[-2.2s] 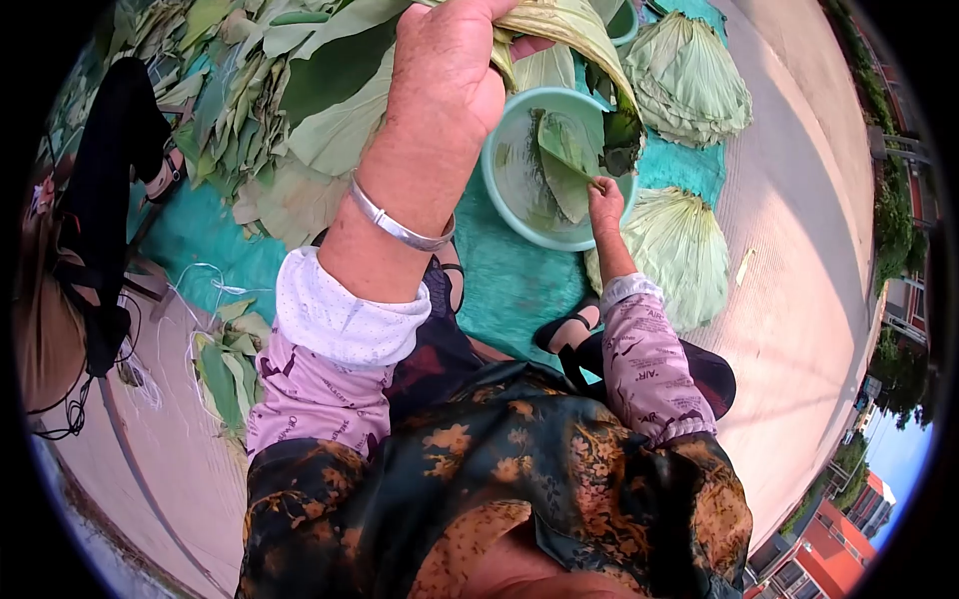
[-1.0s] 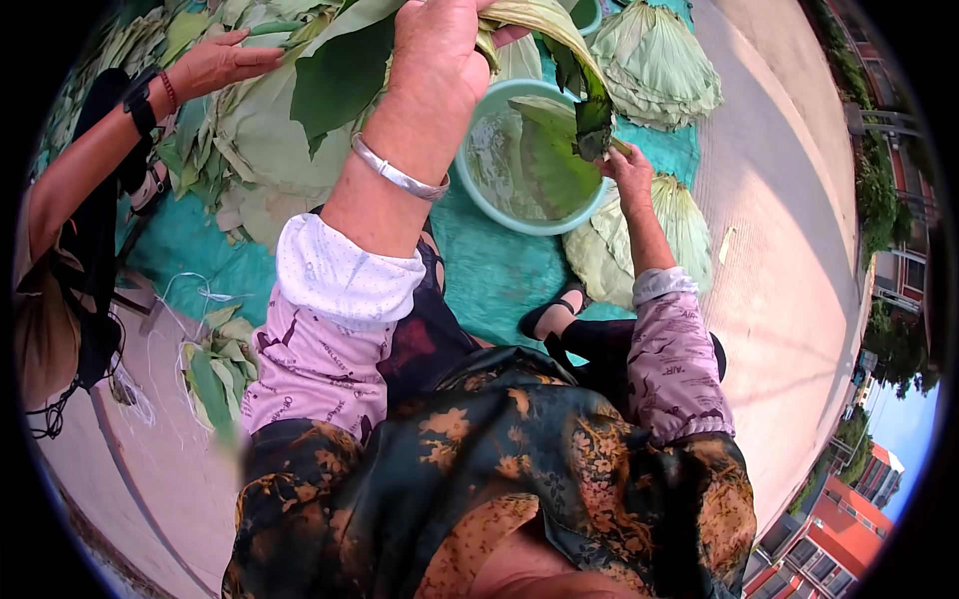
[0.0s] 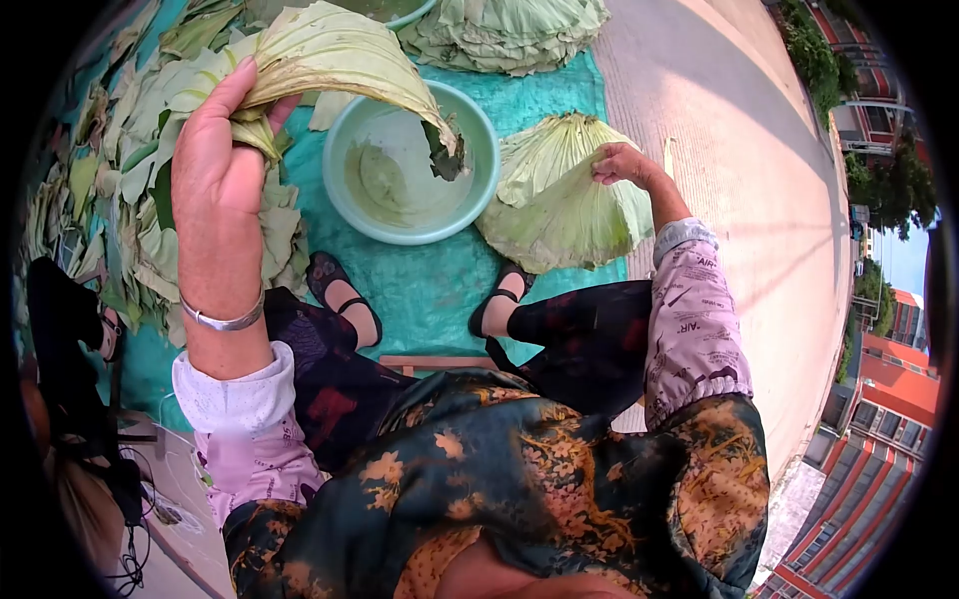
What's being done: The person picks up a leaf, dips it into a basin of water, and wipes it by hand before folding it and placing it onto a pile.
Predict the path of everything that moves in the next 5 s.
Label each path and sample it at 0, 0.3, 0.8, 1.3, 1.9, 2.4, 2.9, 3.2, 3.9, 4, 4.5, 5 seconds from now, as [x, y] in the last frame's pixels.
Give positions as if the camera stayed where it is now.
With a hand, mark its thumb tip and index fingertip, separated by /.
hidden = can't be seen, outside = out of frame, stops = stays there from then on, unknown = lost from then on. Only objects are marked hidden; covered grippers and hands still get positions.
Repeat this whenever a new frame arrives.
bunch of folded lotus leaves: [307, 63] [338, 60] [359, 64] [325, 59] [270, 106] [218, 105] [214, 121] [209, 128] [212, 119] [203, 119] [175, 144] [184, 120]
pale green lotus leaf: [569, 217] [557, 197] [553, 183] [556, 194] stops
lotus leaf with dark ragged edge: hidden hidden hidden hidden [403, 205] [399, 167] [397, 121] [408, 138] [425, 175] [429, 173] [444, 145] [421, 122]
left hand: [245, 65]/[255, 62] [269, 57]/[278, 56] [301, 50]/[308, 52] [322, 46]/[332, 43] [362, 86]/[370, 82] [300, 101]/[308, 78] [275, 95]/[288, 83] [275, 92]/[286, 84] [287, 89]/[294, 76] [286, 88]/[291, 78] [263, 94]/[256, 83] [278, 77]/[277, 59]
right hand: [595, 166]/[592, 162] [577, 150]/[576, 142] [572, 128]/[581, 122] [500, 44]/[501, 30] [383, 125]/[373, 83] [425, 91]/[407, 78] [447, 87]/[444, 75] [444, 137]/[444, 127] [461, 170]/[461, 156] [467, 164]/[468, 147] [490, 123]/[491, 98] [497, 90]/[493, 74]

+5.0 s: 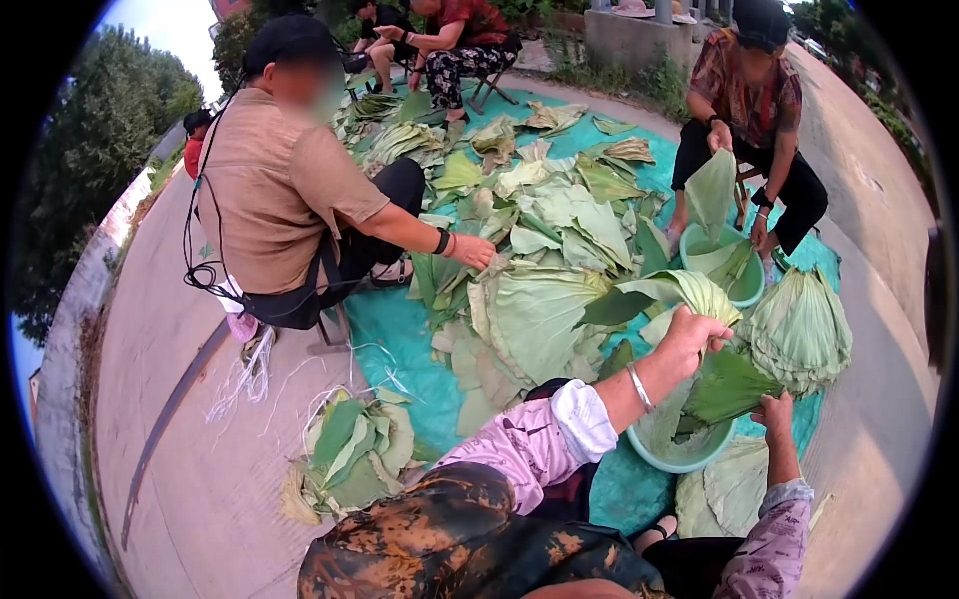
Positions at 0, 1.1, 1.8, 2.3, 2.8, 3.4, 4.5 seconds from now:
bunch of folded lotus leaves: [671, 294] [749, 339] [753, 334] [756, 343] [755, 365] [718, 330] [694, 320]
lotus leaf with dark ragged edge: [725, 389] [772, 544] [748, 484] stops
broad dark green lotus leaf: hidden hidden hidden hidden [749, 389] [731, 409] [684, 410]
left hand: [723, 327]/[725, 317] [749, 354]/[749, 343] [745, 349]/[743, 337] [762, 365]/[762, 358] [775, 388]/[773, 391] [743, 345]/[741, 344] [733, 329]/[734, 337]
right hand: [765, 396]/[768, 385] [814, 529]/[816, 532] [788, 460]/[792, 464] [799, 423]/[805, 418] [757, 406]/[767, 375] [782, 400]/[778, 390] [716, 416]/[721, 409]

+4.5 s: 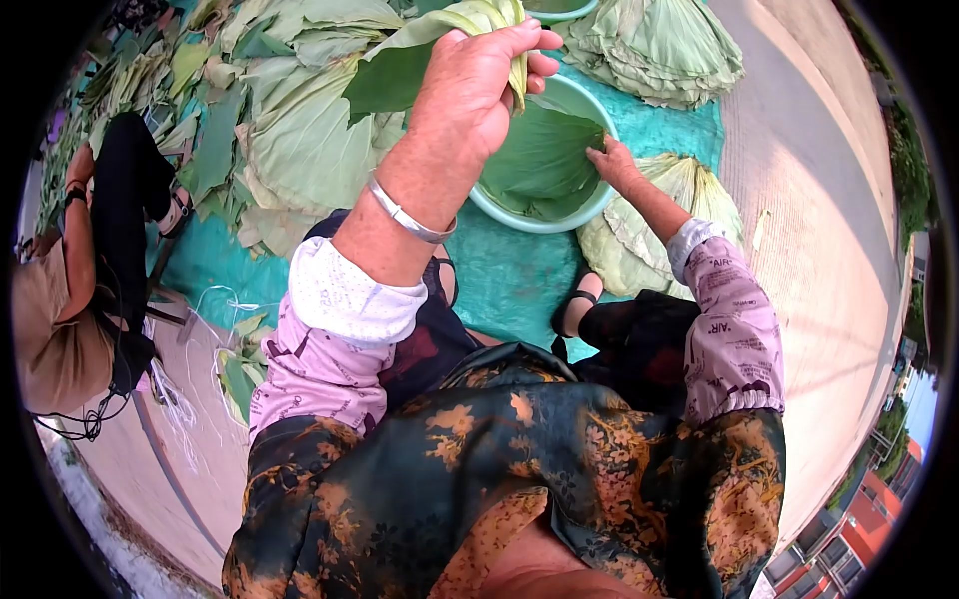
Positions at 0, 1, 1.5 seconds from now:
bunch of folded lotus leaves: [447, 37] [414, 26] [452, 20]
left hand: [534, 23]/[545, 35] [496, 12]/[506, 15] [507, 16]/[517, 19]
right hand: [588, 150]/[592, 139] [573, 144]/[577, 138] [576, 166]/[575, 167]

